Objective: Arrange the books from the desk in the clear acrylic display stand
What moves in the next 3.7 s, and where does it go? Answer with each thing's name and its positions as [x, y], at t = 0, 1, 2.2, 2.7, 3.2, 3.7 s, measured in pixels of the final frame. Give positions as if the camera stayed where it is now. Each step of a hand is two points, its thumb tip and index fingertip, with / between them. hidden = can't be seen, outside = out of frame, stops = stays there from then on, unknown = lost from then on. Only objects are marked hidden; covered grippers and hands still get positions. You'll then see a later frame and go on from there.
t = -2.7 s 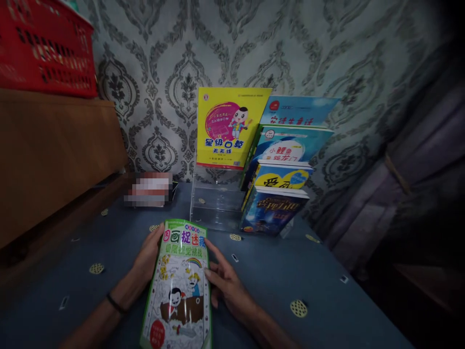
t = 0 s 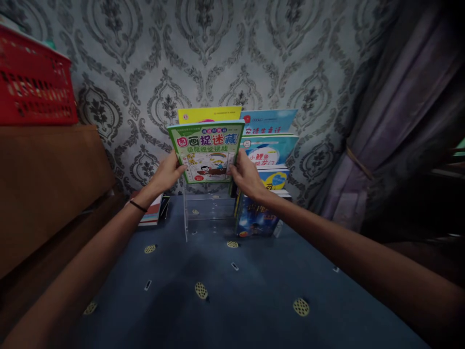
green picture puzzle book: [208, 154] [208, 168] [206, 167] [208, 168] stops
left hand: [184, 167]/[188, 154] [187, 170]/[187, 167] [187, 169]/[185, 169] [185, 167]/[184, 166] [184, 170]/[184, 170] [185, 174]/[184, 177]

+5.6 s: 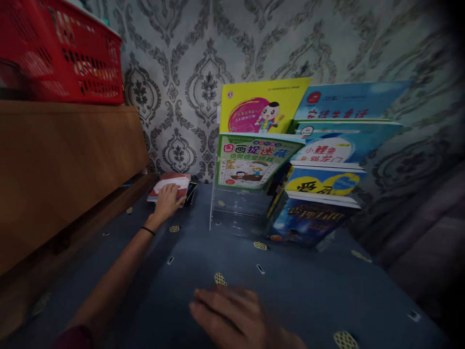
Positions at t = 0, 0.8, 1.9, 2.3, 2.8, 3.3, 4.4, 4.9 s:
reddish-brown picture puzzle book: [170, 188] [172, 189] [192, 278] [192, 283] [195, 288] [201, 278] [210, 312] [213, 316]
left hand: [184, 196]/[181, 189] [172, 203]/[174, 196] [225, 312]/[226, 304] [192, 251]/[195, 234] [182, 243]/[178, 236] [190, 247]/[188, 248] [189, 257]/[187, 255] [187, 258]/[185, 257]
right hand: [205, 317]/[184, 308] [202, 307]/[189, 307] [226, 255]/[215, 247] [222, 256]/[214, 247] [225, 252]/[219, 243] [227, 246]/[224, 245] [189, 314]/[189, 279] [230, 292]/[232, 265]

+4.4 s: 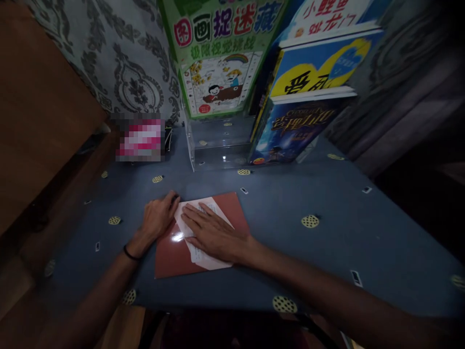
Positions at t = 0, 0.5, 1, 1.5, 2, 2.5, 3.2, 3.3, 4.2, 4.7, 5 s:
reddish-brown picture puzzle book: [202, 234] [205, 234] [209, 236] [209, 235] [209, 235] [207, 235] [202, 235] [202, 235] [207, 233] [200, 222] [194, 222]
left hand: [178, 200]/[176, 200] [176, 201]/[175, 201] [198, 209]/[203, 202] [206, 214]/[214, 204] [200, 214]/[209, 204] [198, 211]/[206, 204] [198, 221]/[205, 214] [198, 221]/[205, 214] [204, 279]/[220, 233] [175, 229]/[197, 219] [181, 214]/[190, 206]
right hand: [185, 240]/[180, 217] [219, 215]/[219, 195] [220, 213]/[220, 195] [221, 215]/[213, 200] [220, 218]/[210, 202] [220, 219]/[214, 204] [219, 234]/[205, 218] [218, 234]/[205, 218] [221, 225]/[213, 211] [225, 222]/[218, 219] [221, 233]/[209, 231]

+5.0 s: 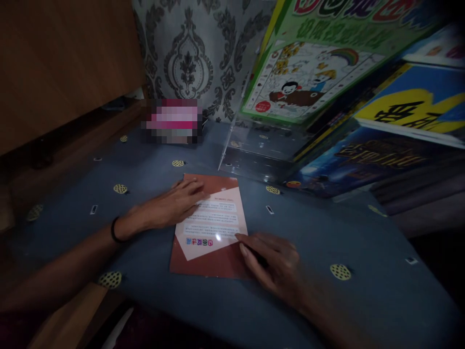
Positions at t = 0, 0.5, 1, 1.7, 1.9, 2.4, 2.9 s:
left hand: [197, 206]/[208, 201] [196, 193]/[200, 189] [195, 190]/[198, 185] [191, 186]/[198, 182] [191, 186]/[196, 184] [190, 186]/[194, 186] [222, 195]/[229, 187]
right hand: [244, 245]/[230, 239] [242, 247]/[229, 246] [195, 206]/[194, 182] [191, 198]/[195, 176] [196, 197]/[200, 180] [235, 192]/[227, 184] [249, 178]/[237, 173]

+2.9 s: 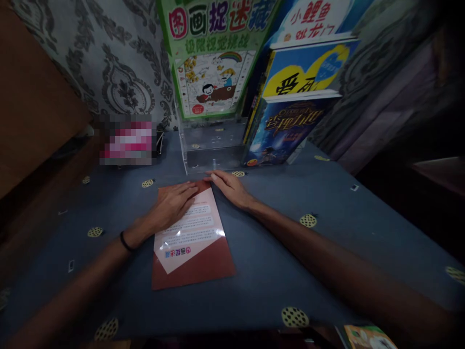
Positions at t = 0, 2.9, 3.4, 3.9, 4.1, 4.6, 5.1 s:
left hand: [194, 199]/[199, 189] [220, 250]/[230, 247] [220, 282]/[234, 265] [215, 295]/[232, 273] [206, 304]/[216, 279] [151, 204]/[163, 195] [154, 194]/[167, 189]
right hand: [210, 175]/[201, 173] [209, 181]/[204, 187] [208, 181]/[204, 186] [209, 185]/[202, 185] [207, 192]/[199, 190] [190, 201]/[184, 196] [158, 225]/[150, 220]

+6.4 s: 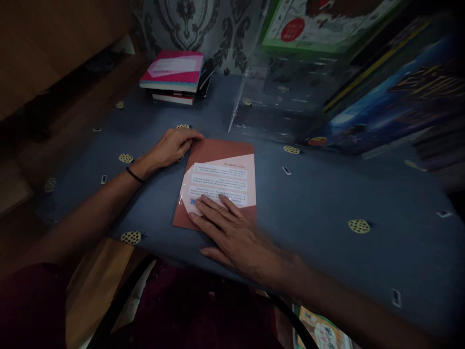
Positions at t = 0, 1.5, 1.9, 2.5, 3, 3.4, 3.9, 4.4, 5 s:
reddish-brown picture puzzle book: [219, 182] [218, 184] [234, 162] [250, 190] [242, 189] [240, 189] [240, 190] [239, 188] [243, 188]
left hand: [191, 140]/[204, 139] [207, 151]/[205, 132] [230, 124]/[230, 114] [202, 191]/[220, 199] [223, 149]/[230, 133] [220, 150]/[224, 123] [221, 151]/[227, 128] [257, 162]/[272, 153] [260, 203]/[283, 207]
right hand: [197, 250]/[185, 217] [235, 220]/[236, 191] [255, 209]/[249, 187] [282, 180]/[267, 173] [243, 176]/[238, 154] [213, 158]/[218, 141] [268, 162]/[259, 149] [301, 148]/[282, 141] [301, 154]/[278, 145]

